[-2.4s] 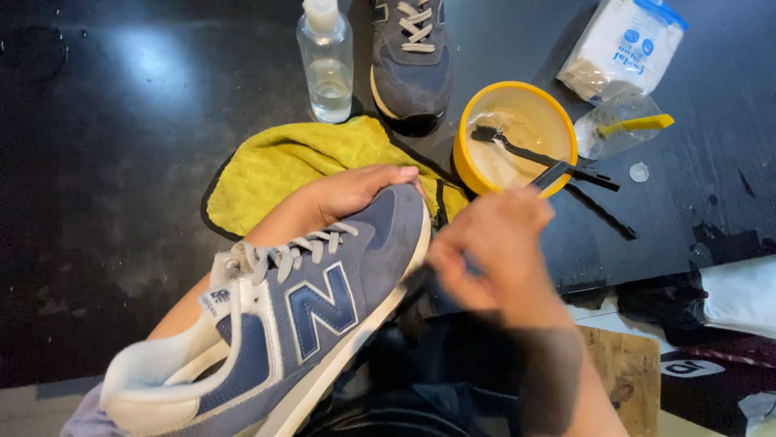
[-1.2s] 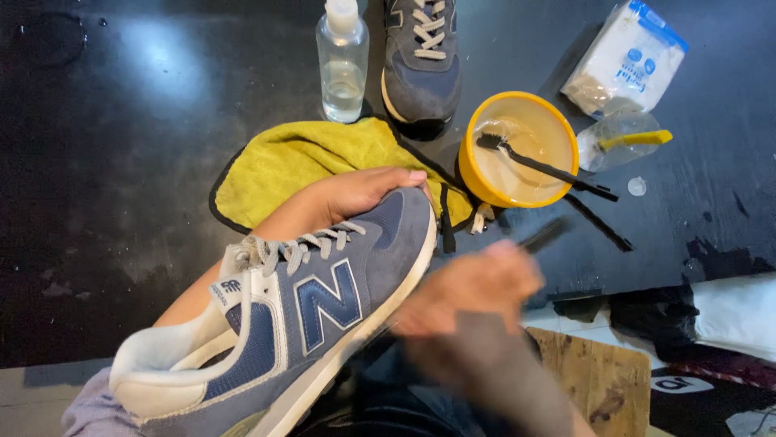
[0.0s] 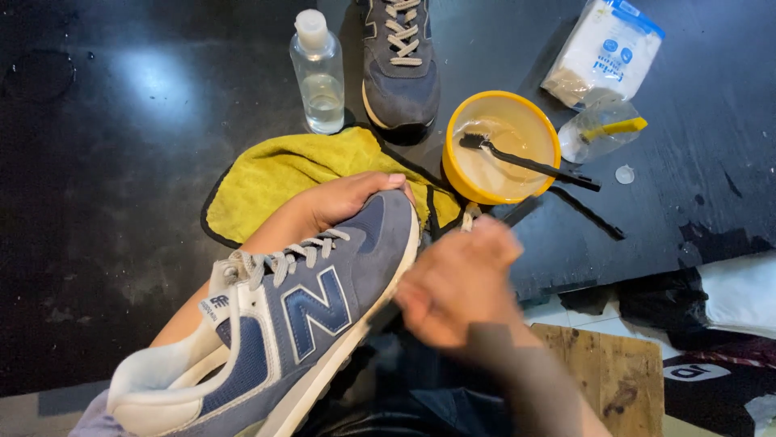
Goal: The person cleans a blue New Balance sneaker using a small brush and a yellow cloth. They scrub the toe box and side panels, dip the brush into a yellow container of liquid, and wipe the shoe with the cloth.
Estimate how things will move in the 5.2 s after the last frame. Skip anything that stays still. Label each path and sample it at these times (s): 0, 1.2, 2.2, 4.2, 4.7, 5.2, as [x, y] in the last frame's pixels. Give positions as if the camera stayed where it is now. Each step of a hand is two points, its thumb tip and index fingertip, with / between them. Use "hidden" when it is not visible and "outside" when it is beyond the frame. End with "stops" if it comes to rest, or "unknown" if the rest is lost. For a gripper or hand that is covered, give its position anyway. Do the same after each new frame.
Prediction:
small black brush: [451, 267] [512, 204] [453, 274] [460, 270] [420, 319] [490, 238]
right hand: [409, 286]/[409, 289] [455, 228]/[458, 235] [409, 290]/[411, 290] [409, 300]/[419, 302] [380, 345]/[388, 345] [439, 255]/[446, 261]

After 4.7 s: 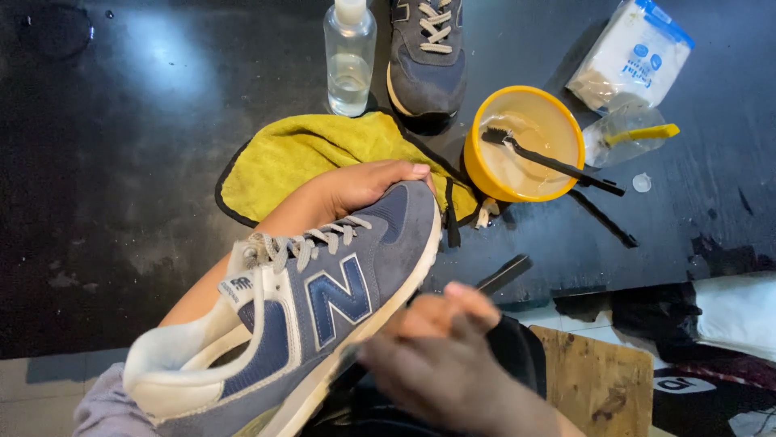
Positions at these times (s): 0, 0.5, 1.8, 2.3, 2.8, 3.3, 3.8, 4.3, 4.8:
small black brush: [436, 313] [515, 237] [501, 274] [458, 282] [521, 222] [516, 232] [495, 224] [533, 192] [491, 217]
right hand: [395, 336]/[403, 336] [462, 251]/[467, 257] [443, 283]/[445, 281] [409, 291]/[417, 300] [470, 236]/[473, 239] [463, 245]/[466, 244] [447, 245]/[450, 247] [480, 193]/[480, 198] [454, 216]/[460, 222]

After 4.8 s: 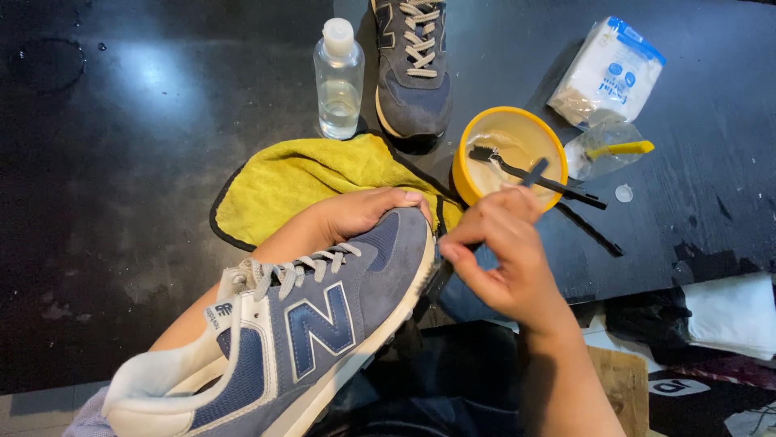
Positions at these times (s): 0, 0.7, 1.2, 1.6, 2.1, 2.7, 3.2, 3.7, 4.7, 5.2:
small black brush: [483, 237] [494, 206] [508, 183] [495, 196] [485, 219] [516, 241] [474, 292] [530, 241] [484, 279] [537, 235]
right hand: [447, 237]/[453, 242] [455, 216]/[460, 219] [464, 184]/[468, 188] [458, 197]/[460, 201] [440, 233]/[442, 232] [454, 259]/[458, 258] [414, 311]/[414, 305] [463, 254]/[470, 261] [428, 294]/[447, 309] [474, 248]/[475, 240]

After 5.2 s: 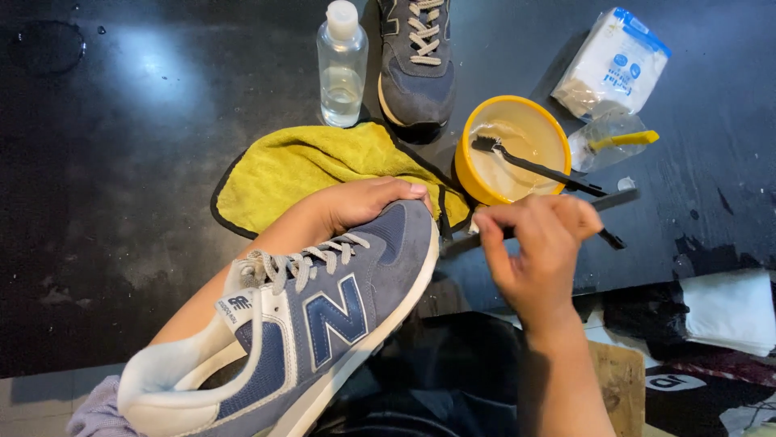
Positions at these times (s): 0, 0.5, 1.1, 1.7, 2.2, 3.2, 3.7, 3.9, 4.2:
blue New Balance sneaker: [298, 328] [295, 326] [288, 327] [281, 328] [277, 330] [271, 294] [280, 298] [283, 301] [286, 311]
small black brush: [536, 222] [506, 246] [520, 196] [483, 195] [543, 164] [550, 178] stops
yellow cloth with black trim: [327, 165] [327, 165] [327, 165] [327, 165] [327, 165] [404, 220] [405, 165] [405, 165] [407, 174]
left hand: [424, 190]/[438, 210] [422, 189]/[436, 208] [424, 188]/[432, 212] [426, 191]/[433, 216] [423, 180]/[433, 211] [380, 132]/[386, 159] [387, 149]/[395, 172] [390, 154]/[397, 174] [393, 162]/[400, 183]
right hand: [473, 237]/[474, 230] [442, 262]/[443, 256] [462, 204]/[464, 204] [441, 201]/[445, 201] [499, 147]/[501, 150] [431, 238]/[436, 239] [421, 189]/[416, 175] [418, 195]/[409, 178] [415, 214]/[415, 195]

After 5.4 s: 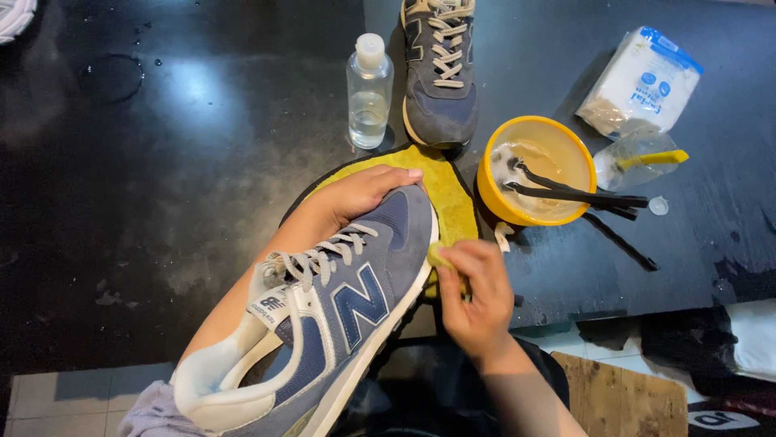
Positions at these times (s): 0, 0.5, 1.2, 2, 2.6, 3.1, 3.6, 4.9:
blue New Balance sneaker: [323, 310] [325, 309] [322, 304] [324, 307] [298, 315] [303, 325] [304, 324] [299, 299]
yellow cloth with black trim: [439, 200] [445, 203] [450, 249] [444, 261] [439, 284] [450, 269] [454, 251] [432, 239]
left hand: [421, 174]/[427, 198] [421, 170]/[423, 198] [418, 162]/[421, 197] [419, 162]/[428, 196] [409, 153]/[425, 194] [421, 158]/[431, 190] [422, 157]/[433, 186] [389, 128]/[408, 166]
right hand: [446, 263]/[440, 249] [451, 263]/[447, 249] [420, 320]/[416, 317] [415, 362]/[405, 354] [404, 398]/[391, 381] [485, 263]/[489, 253] [472, 254]/[494, 241] [419, 283]/[415, 243]

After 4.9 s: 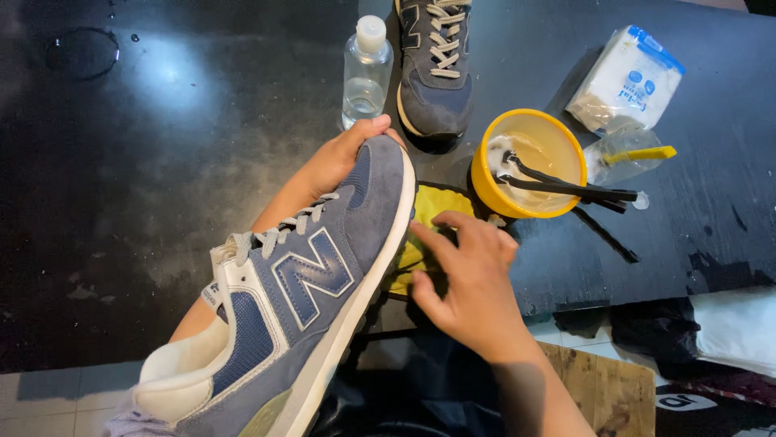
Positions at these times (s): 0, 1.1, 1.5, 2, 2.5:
blue New Balance sneaker: [291, 291] [384, 246] [401, 232] [411, 224] [423, 226]
small black brush: [567, 189] [567, 189] [567, 189] [549, 185] [581, 225]
yellow cloth with black trim: [430, 231] [494, 253] stops
left hand: [386, 116]/[403, 156] [357, 92]/[374, 96] [400, 137]/[415, 159] [426, 133]/[433, 165] [436, 133]/[440, 167]
right hand: [415, 275]/[411, 234] [435, 270]/[429, 230] [462, 242]/[458, 229] [528, 188]/[526, 183] [561, 217]/[557, 206]

